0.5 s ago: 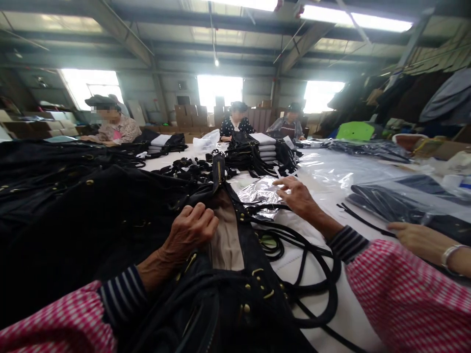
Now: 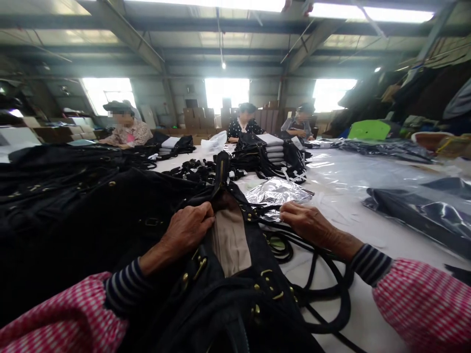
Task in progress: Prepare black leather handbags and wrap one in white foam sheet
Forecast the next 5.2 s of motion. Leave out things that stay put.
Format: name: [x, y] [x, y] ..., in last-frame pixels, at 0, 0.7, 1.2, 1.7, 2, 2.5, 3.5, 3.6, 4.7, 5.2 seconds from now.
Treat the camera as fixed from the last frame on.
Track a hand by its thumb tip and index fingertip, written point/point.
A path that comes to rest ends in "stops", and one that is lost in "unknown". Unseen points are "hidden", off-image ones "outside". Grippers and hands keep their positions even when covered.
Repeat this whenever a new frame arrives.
black leather handbag with gold buckles: [158, 265] [145, 288] [141, 288] [151, 269] [151, 246] [155, 253] [154, 237] [155, 238] [153, 258] [154, 252]
coiled black strap with white band: hidden hidden hidden hidden hidden hidden [215, 176] [215, 177] [247, 229] [252, 227]
left hand: [210, 218]/[208, 221] [206, 217]/[206, 222] [207, 217]/[208, 222] [210, 223]/[213, 224] [212, 221]/[217, 226] [233, 214]/[237, 211] [240, 241]/[246, 223] [239, 239]/[244, 220] [238, 225]/[237, 232] [245, 239]/[249, 243]
right hand: [288, 217]/[284, 224] [231, 224]/[238, 233] [229, 227]/[233, 234] [225, 227]/[227, 233] [224, 227]/[223, 231] [231, 224]/[233, 225] [210, 181]/[213, 178] [212, 182]/[215, 180] [265, 223]/[254, 214] [262, 243]/[264, 246]

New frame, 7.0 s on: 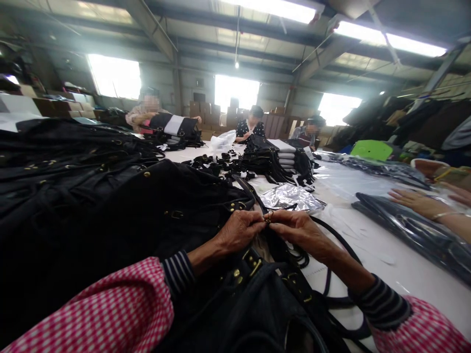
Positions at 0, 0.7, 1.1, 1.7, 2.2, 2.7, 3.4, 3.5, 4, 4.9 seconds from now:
black leather handbag with gold buckles: [184, 260] [184, 254] [183, 253] [180, 255] [181, 251] [186, 246] [177, 252] stops
coiled black strap with white band: [276, 230] [274, 236] [262, 223] hidden hidden hidden hidden hidden hidden hidden
left hand: [265, 224]/[262, 233] [260, 230]/[264, 230] [251, 196]/[250, 199] [241, 181]/[243, 195] [245, 182]/[249, 201] [259, 199]/[261, 200] [251, 206]/[248, 211] [252, 203]/[248, 209] [252, 209]/[250, 213] [249, 211]/[250, 217]
right hand: [270, 227]/[263, 223] [268, 222]/[266, 225] [261, 208]/[260, 213] [231, 217]/[232, 220] [234, 214]/[234, 212] [251, 206]/[252, 210] [252, 208]/[250, 206] [253, 208]/[250, 208] [256, 206]/[254, 208] [252, 207]/[251, 210]

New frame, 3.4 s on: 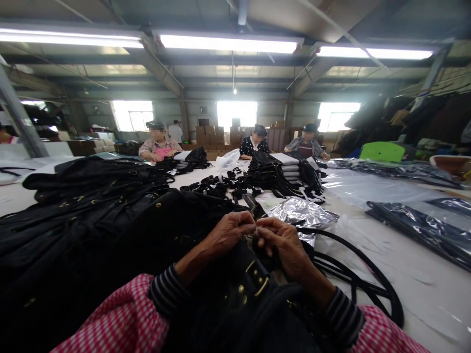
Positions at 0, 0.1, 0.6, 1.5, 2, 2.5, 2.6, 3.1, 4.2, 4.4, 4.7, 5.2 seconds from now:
black leather handbag with gold buckles: [188, 279] [187, 279] [189, 280] [188, 280] [192, 272] [191, 312] [186, 315] [193, 314] [208, 275] [217, 274] stops
left hand: [256, 226]/[254, 232] [256, 223]/[254, 229] [258, 229]/[257, 233] [255, 231]/[257, 238] [260, 230]/[261, 233] [237, 266]/[248, 273] [233, 247]/[236, 258] [236, 225]/[233, 239] [268, 202]/[256, 210] unknown
right hand: [258, 228]/[256, 226] [259, 228]/[256, 228] [261, 225]/[261, 228] [258, 227]/[258, 229] [265, 226]/[261, 227] [287, 254]/[282, 248] [290, 248]/[288, 247] [250, 243]/[249, 236] [270, 216]/[265, 212] [264, 213]/[261, 211] [265, 211]/[264, 210] [264, 208]/[262, 209]

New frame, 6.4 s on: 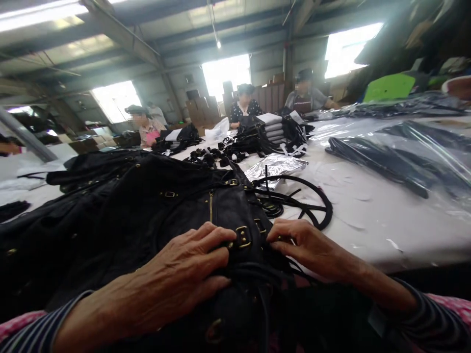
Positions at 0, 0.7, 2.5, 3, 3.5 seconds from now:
black leather handbag with gold buckles: [180, 230] [178, 227] [194, 232] [179, 220] [179, 220]
left hand: [226, 285]/[232, 276] [210, 281]/[240, 267] [131, 233]/[129, 228] [0, 239]/outside outside
right hand: [270, 243]/[267, 249] [255, 250]/[243, 240] unknown

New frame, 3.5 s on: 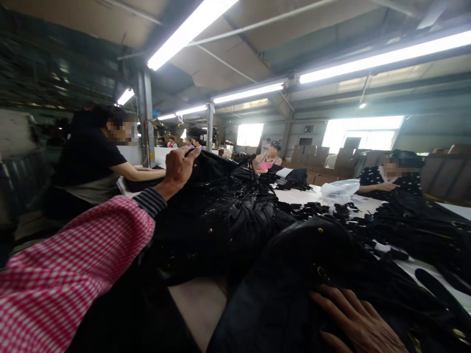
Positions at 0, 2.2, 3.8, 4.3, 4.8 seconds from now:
black leather handbag with gold buckles: [202, 181] outside outside [379, 351] [334, 294]
left hand: [200, 149]/[194, 161] [308, 215]/[299, 217] [399, 231]/[367, 233] [445, 288]/[417, 268] [420, 253]/[413, 248]
right hand: [325, 330]/[308, 295] outside unknown

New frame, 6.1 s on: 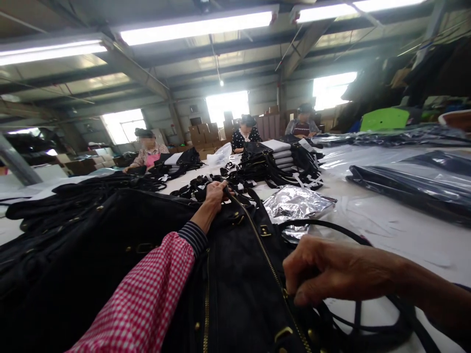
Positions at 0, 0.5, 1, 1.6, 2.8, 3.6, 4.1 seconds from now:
black leather handbag with gold buckles: [173, 279] [174, 277] [171, 278] [175, 321] [200, 266] [182, 281] [175, 298]
right hand: [298, 304]/[303, 305] [234, 185]/[230, 178] [251, 202]/[245, 206] [305, 311]/[298, 302] [315, 256]/[308, 257] [337, 234]/[343, 239] [359, 247]/[373, 267]

